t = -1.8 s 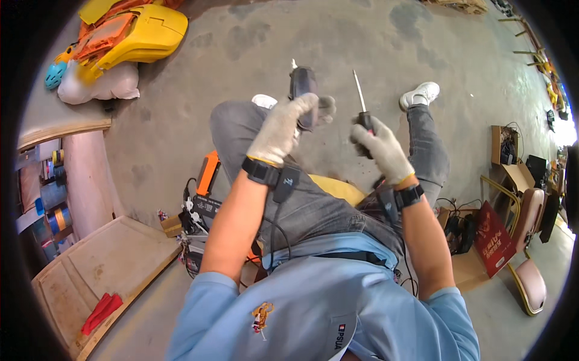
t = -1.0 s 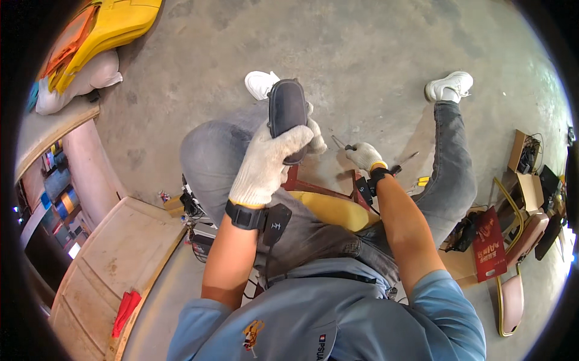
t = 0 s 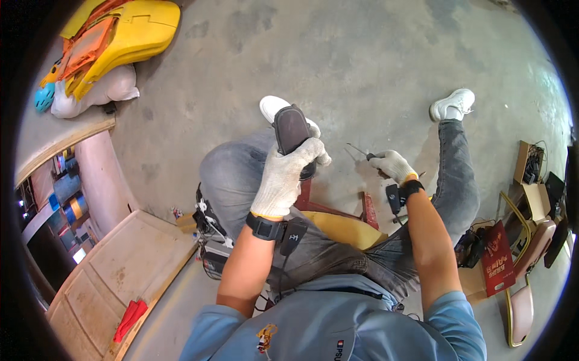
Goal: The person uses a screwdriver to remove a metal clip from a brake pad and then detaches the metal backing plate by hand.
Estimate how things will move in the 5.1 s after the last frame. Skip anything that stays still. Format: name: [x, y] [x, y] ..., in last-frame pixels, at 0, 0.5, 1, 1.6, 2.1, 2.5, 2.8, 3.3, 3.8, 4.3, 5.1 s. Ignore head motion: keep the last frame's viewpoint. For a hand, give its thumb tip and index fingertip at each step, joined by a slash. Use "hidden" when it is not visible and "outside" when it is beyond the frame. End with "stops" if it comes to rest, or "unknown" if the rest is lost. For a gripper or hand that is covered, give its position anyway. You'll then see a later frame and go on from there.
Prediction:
black oval device with metal bracket: [293, 137] [310, 131] [314, 138] [317, 137] [319, 136] [323, 142] [332, 147] [330, 145] [332, 144] [329, 143] [334, 138]
black and red screwdriver: [370, 157] [396, 185] [392, 200] [387, 202] [389, 207] [392, 211] [393, 214] [397, 200] [399, 201] [404, 198] [388, 197]
left hand: [322, 142]/[318, 134] [330, 148]/[327, 131] [338, 156]/[337, 140] [340, 154]/[339, 135] [340, 156]/[340, 135] [345, 165]/[344, 144] [348, 172]/[346, 153] [349, 168]/[346, 153] [347, 167]/[346, 151] [308, 120]/[346, 135] [318, 129]/[345, 129]
right hand: [370, 160]/[371, 161] [405, 203]/[397, 185] [400, 220]/[393, 199] [396, 223]/[390, 201] [398, 226]/[392, 205] [399, 233]/[400, 206] [402, 236]/[402, 210] [414, 224]/[417, 197] [422, 220]/[427, 202] [427, 223]/[431, 204] [408, 226]/[418, 204]

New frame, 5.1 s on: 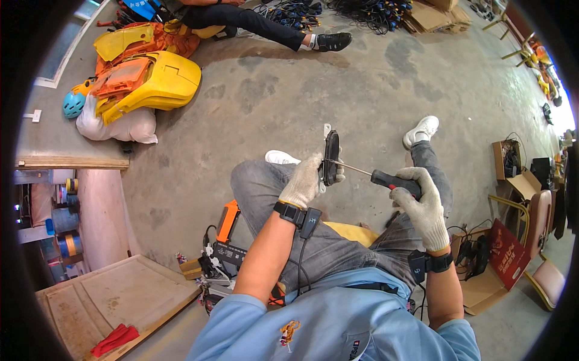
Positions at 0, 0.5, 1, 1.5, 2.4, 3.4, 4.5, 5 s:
right hand: [396, 193]/[399, 177] [397, 192]/[399, 176] [402, 189]/[403, 173] [402, 190]/[403, 177] [406, 185]/[410, 169] [401, 194]/[408, 170] [406, 185]/[408, 170] [400, 194]/[401, 179]

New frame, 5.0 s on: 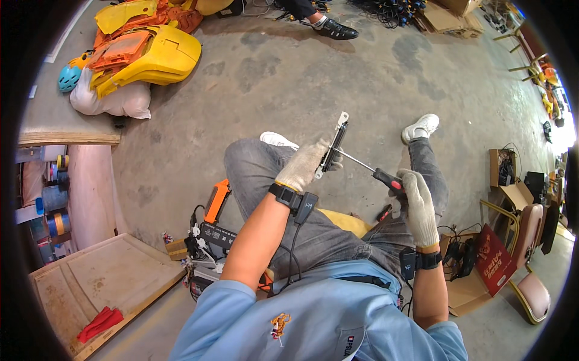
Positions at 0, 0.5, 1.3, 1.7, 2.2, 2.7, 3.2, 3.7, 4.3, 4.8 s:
black oval device with metal bracket: [333, 146] [332, 145] [332, 145] [333, 145] [337, 149] [352, 183] [371, 157] [345, 151] [326, 159] [328, 157]
black and red screwdriver: [375, 172] [375, 171] [376, 169] [376, 172] [396, 160] [389, 157] [402, 157] [367, 163] [356, 176] [358, 176]
left hand: [324, 136]/[336, 147] [322, 135]/[336, 145] [323, 135]/[337, 146] [323, 136]/[336, 145] [329, 141]/[340, 154] [355, 175]/[360, 181] [345, 143]/[362, 145] [336, 141]/[347, 139] [332, 145]/[335, 143] [341, 150]/[339, 145]
right hand: [398, 187]/[399, 173] [401, 183]/[401, 171] [403, 179]/[403, 171] [398, 183]/[393, 179] [412, 177]/[400, 173] [381, 173]/[386, 161] [388, 169]/[390, 165] [354, 172]/[354, 166] [346, 182]/[345, 183] [360, 177]/[356, 185]

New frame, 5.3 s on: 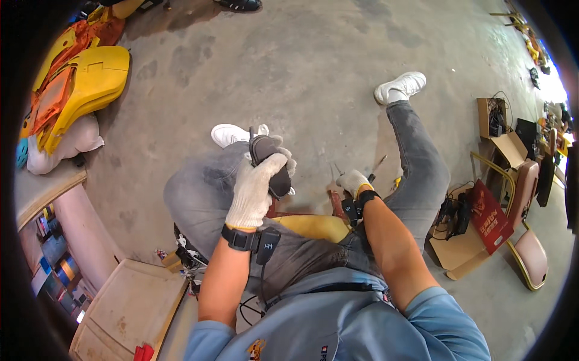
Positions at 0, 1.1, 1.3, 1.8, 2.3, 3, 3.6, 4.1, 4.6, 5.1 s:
black oval device with metal bracket: [270, 164] [276, 165] [267, 168] [275, 163] [269, 156] [280, 151] [281, 151] [279, 151] [280, 153] [285, 153]
black and red screwdriver: [342, 175] [343, 190] [333, 190] [340, 191] [333, 138] [336, 187] [335, 188] [335, 190] [337, 193] [342, 197]
left hand: [285, 158]/[282, 144] [293, 162]/[288, 147] [290, 165]/[284, 151] [293, 167]/[288, 146] [286, 150]/[279, 137] [293, 146]/[291, 130] [295, 146]/[294, 131] [292, 144]/[292, 130] [291, 140]/[295, 132] [299, 145]/[299, 133]
right hand: [338, 186]/[340, 185] [332, 199]/[330, 201] [329, 194]/[327, 201] [333, 187]/[330, 192] [332, 145]/[331, 144] [337, 204]/[332, 187] [335, 207]/[332, 190] [336, 208]/[333, 192] [339, 212]/[334, 195] [346, 213]/[341, 199]

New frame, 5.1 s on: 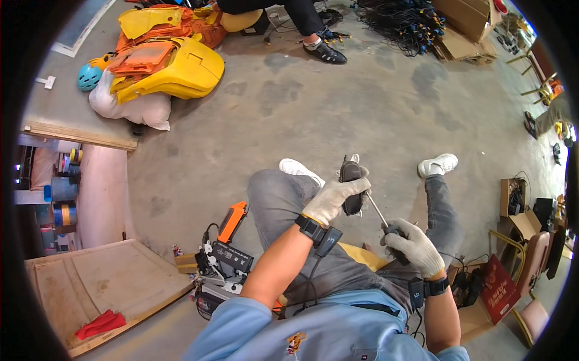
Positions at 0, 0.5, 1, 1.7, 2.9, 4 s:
black and red screwdriver: [387, 227] [387, 226] [389, 226] [390, 228] [401, 221] [405, 215]
left hand: [365, 181]/[365, 175] [367, 184]/[366, 176] [368, 185]/[365, 175] [368, 187]/[367, 178] [362, 187]/[369, 189] [351, 174]/[359, 168]
right hand: [388, 238]/[384, 230] [389, 239]/[385, 231] [390, 239]/[387, 231] [391, 240]/[387, 229] [405, 234]/[403, 225] [411, 234]/[409, 216]

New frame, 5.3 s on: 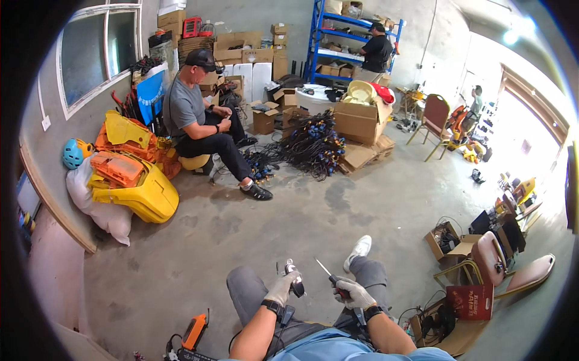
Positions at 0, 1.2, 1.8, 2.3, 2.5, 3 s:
black oval device with metal bracket: [294, 280] [287, 289] stops
black and red screwdriver: [332, 278] [320, 280] [317, 281] [321, 281] stops
left hand: [298, 272]/[300, 273] [291, 280]/[292, 283] [290, 282]/[291, 286] [298, 282]/[298, 290] [293, 281]/[293, 283] [294, 285]/[293, 284]
right hand: [338, 282]/[333, 278] [326, 285]/[319, 281] [324, 286]/[317, 283] [330, 286]/[323, 282] [329, 284]/[321, 280] [328, 289]/[319, 286]

